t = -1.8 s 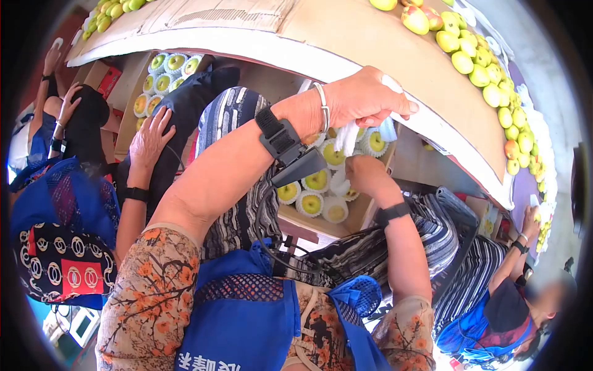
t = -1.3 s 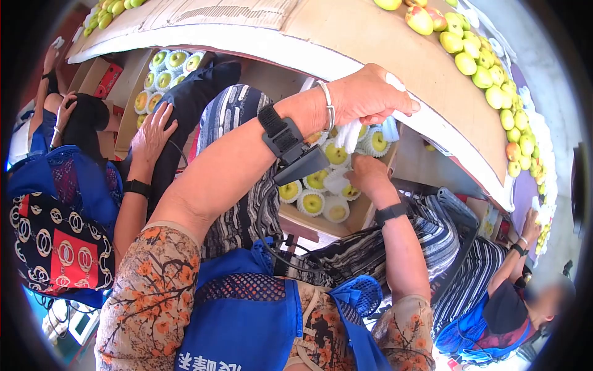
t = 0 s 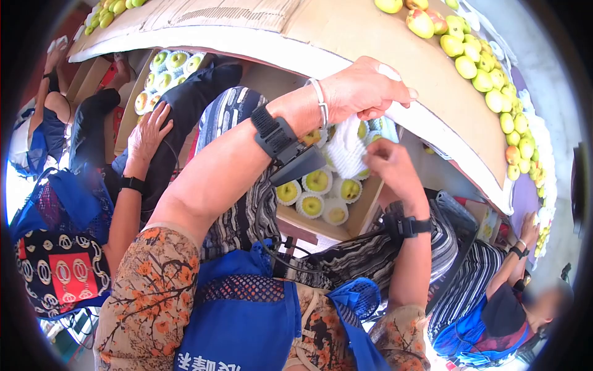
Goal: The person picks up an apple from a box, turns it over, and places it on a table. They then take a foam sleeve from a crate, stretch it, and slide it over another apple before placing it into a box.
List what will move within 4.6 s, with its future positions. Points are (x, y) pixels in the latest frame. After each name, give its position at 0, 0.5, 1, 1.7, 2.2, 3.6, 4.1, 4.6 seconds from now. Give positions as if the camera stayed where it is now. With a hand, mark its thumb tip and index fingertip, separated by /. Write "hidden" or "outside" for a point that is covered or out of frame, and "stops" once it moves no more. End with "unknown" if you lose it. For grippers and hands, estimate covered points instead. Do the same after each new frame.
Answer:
white foam sleeve: (347, 154) (418, 122) (415, 117) (422, 119) (422, 119) (416, 120) (406, 115) (398, 126)
bunch of white foam sleeves: (349, 126) (385, 74) (394, 89) (405, 107) (402, 108) (391, 84) (386, 75) (396, 90)
left hand: (414, 99)/(404, 106) (418, 89)/(402, 92) (404, 101)/(401, 89) (412, 112)/(410, 91) (411, 118)/(406, 100) (405, 92)/(393, 82) (406, 92)/(399, 84) (411, 118)/(407, 108)
right hand: (366, 159)/(368, 157) (425, 141)/(428, 138) (417, 137)/(424, 135) (422, 132)/(426, 134) (423, 132)/(426, 133) (441, 133)/(445, 136) (417, 141)/(418, 138) (389, 136)/(399, 118)

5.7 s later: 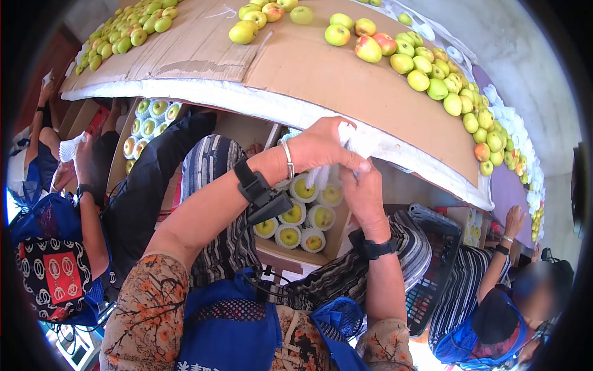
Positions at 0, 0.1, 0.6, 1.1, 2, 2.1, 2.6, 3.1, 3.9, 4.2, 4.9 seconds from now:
white foam sleeve: (361, 145) (362, 147) (360, 152) (366, 155) (361, 126) (360, 116) (358, 120) (361, 125) hidden hidden hidden
bunch of white foam sleeves: (344, 134) (346, 136) (344, 131) (353, 140) (338, 111) (335, 108) (340, 117) (337, 112) (334, 126) (337, 111) (358, 143)
left hand: (367, 162)/(362, 140) (365, 169)/(364, 143) (367, 141)/(362, 143) (373, 149)/(367, 146) (361, 114)/(359, 124) (370, 122)/(362, 113) (370, 144)/(356, 122) (368, 144)/(361, 119) (353, 102)/(353, 108) (361, 125)/(358, 110) (377, 167)/(369, 153)
right hand: (344, 163)/(348, 157) (344, 163)/(347, 158) (330, 159)/(335, 151) (336, 163)/(343, 148) (335, 147)/(342, 138) (343, 141)/(345, 137) (332, 150)/(339, 145) (336, 155)/(348, 154) (321, 169)/(332, 154) (342, 166)/(347, 136) (309, 165)/(317, 141)

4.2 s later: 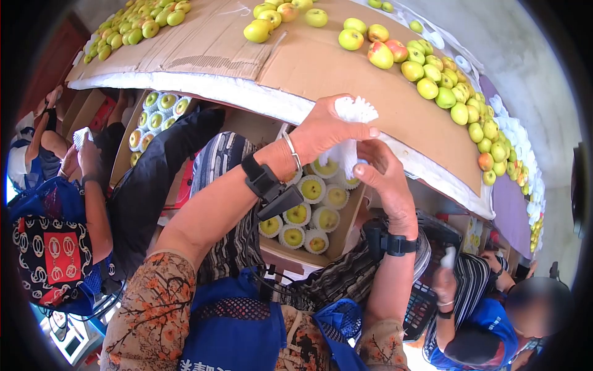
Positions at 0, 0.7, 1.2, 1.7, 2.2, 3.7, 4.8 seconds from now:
bunch of white foam sleeves: (352, 116) (370, 148) (360, 135) (342, 126) (333, 165) (348, 151) hidden
left hand: (375, 131)/(372, 116) (390, 173)/(382, 159) (386, 146)/(372, 145) (375, 110)/(353, 149) (356, 100)/(342, 139) (369, 142)/(372, 144) (325, 168)/(328, 153)
right hand: (354, 170)/(359, 140) (320, 167)/(329, 144) (319, 156)/(330, 131) (322, 164)/(334, 143) (321, 172)/(323, 159) (326, 183)/(337, 161) (363, 153)/(366, 154)

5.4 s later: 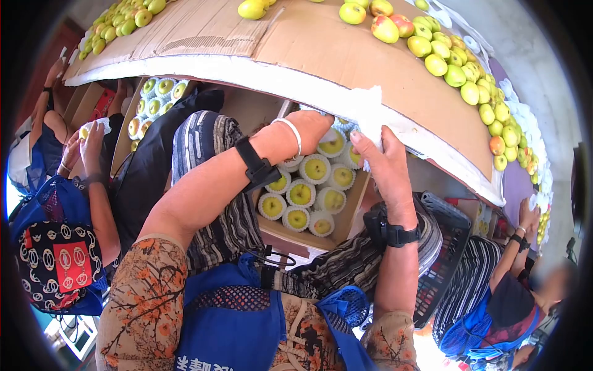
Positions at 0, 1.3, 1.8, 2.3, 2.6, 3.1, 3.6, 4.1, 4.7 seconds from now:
white foam sleeve: (368, 113) (360, 104) (354, 110) (346, 95) (347, 94) (350, 101) (358, 109) (360, 112) (355, 102)
left hand: (315, 137)/(322, 127) (357, 102)/(350, 100) (360, 105)/(357, 94) (348, 79)/(348, 81) (346, 82)/(349, 82) (349, 91)/(351, 93) (356, 98)/(356, 104) (361, 97)/(359, 99) (366, 76)/(364, 80)
right hand: (357, 135)/(362, 138) (357, 127)/(360, 120) (365, 126)/(367, 121) (375, 129)/(373, 106) (366, 127)/(369, 102) (369, 125)/(369, 110) (371, 127)/(369, 117) (383, 124)/(389, 113) (364, 117)/(377, 111)

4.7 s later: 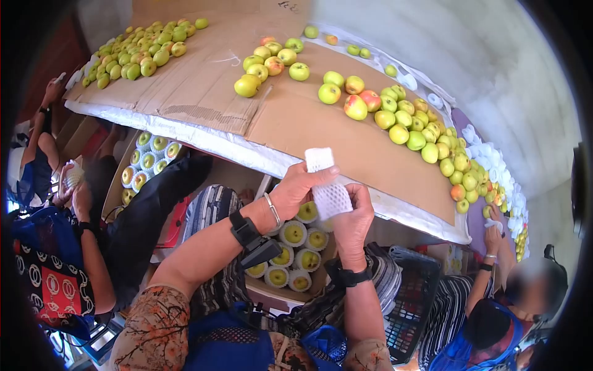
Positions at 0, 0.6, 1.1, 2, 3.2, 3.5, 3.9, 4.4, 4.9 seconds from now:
red and yellow apple: (356, 108) (356, 108) (356, 108) (354, 106) (328, 257) (279, 300) (266, 284) (352, 190) (340, 194)
white foam sleeve: (327, 185) (318, 178) (306, 161) (287, 139) (315, 163) (315, 163) (315, 164) (314, 163) (312, 154)
left hand: (335, 168)/(334, 168) (323, 156)/(325, 153) (312, 139)/(314, 140) (286, 117)/(292, 117) (318, 142)/(321, 144) (318, 143)/(321, 142) (318, 142)/(321, 143) (316, 143)/(320, 143) (312, 138)/(315, 134)
right hand: (333, 196)/(343, 191) (325, 189)/(335, 185) (309, 177)/(319, 168) (351, 115)/(363, 97) (307, 243)/(302, 205) (288, 333)/(277, 262) (301, 331)/(302, 342) (348, 201)/(358, 178) (324, 214)/(355, 181)

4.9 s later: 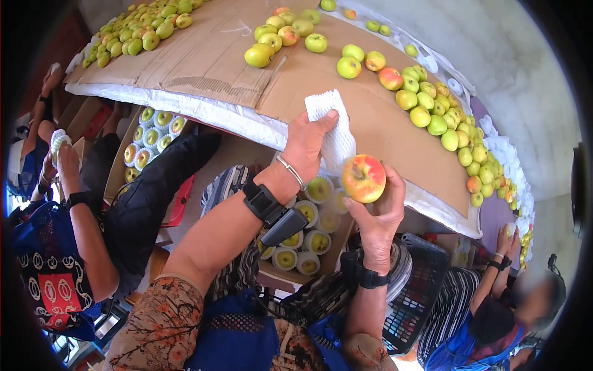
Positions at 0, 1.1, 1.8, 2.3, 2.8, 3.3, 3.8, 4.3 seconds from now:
red and yellow apple: (363, 178) (360, 196) (377, 186) (382, 194) (385, 195) (387, 191) (381, 199) (375, 190)
white foam sleeve: (334, 132) (343, 142) (370, 150) (366, 159) (365, 153) (369, 158) (372, 164) (367, 158)
left hand: (335, 113)/(337, 109) (348, 126)/(348, 123) (361, 153)/(358, 139) (358, 170)/(362, 156) (357, 156)/(359, 142) (361, 159)/(363, 152) (370, 166)/(366, 158) (363, 158)/(359, 153)
right hand: (346, 200)/(381, 165) (359, 218)/(365, 171) (366, 201)/(383, 170) (381, 209)/(380, 173) (389, 213)/(386, 164) (393, 200)/(384, 171) (384, 213)/(382, 168) (363, 195)/(385, 168)

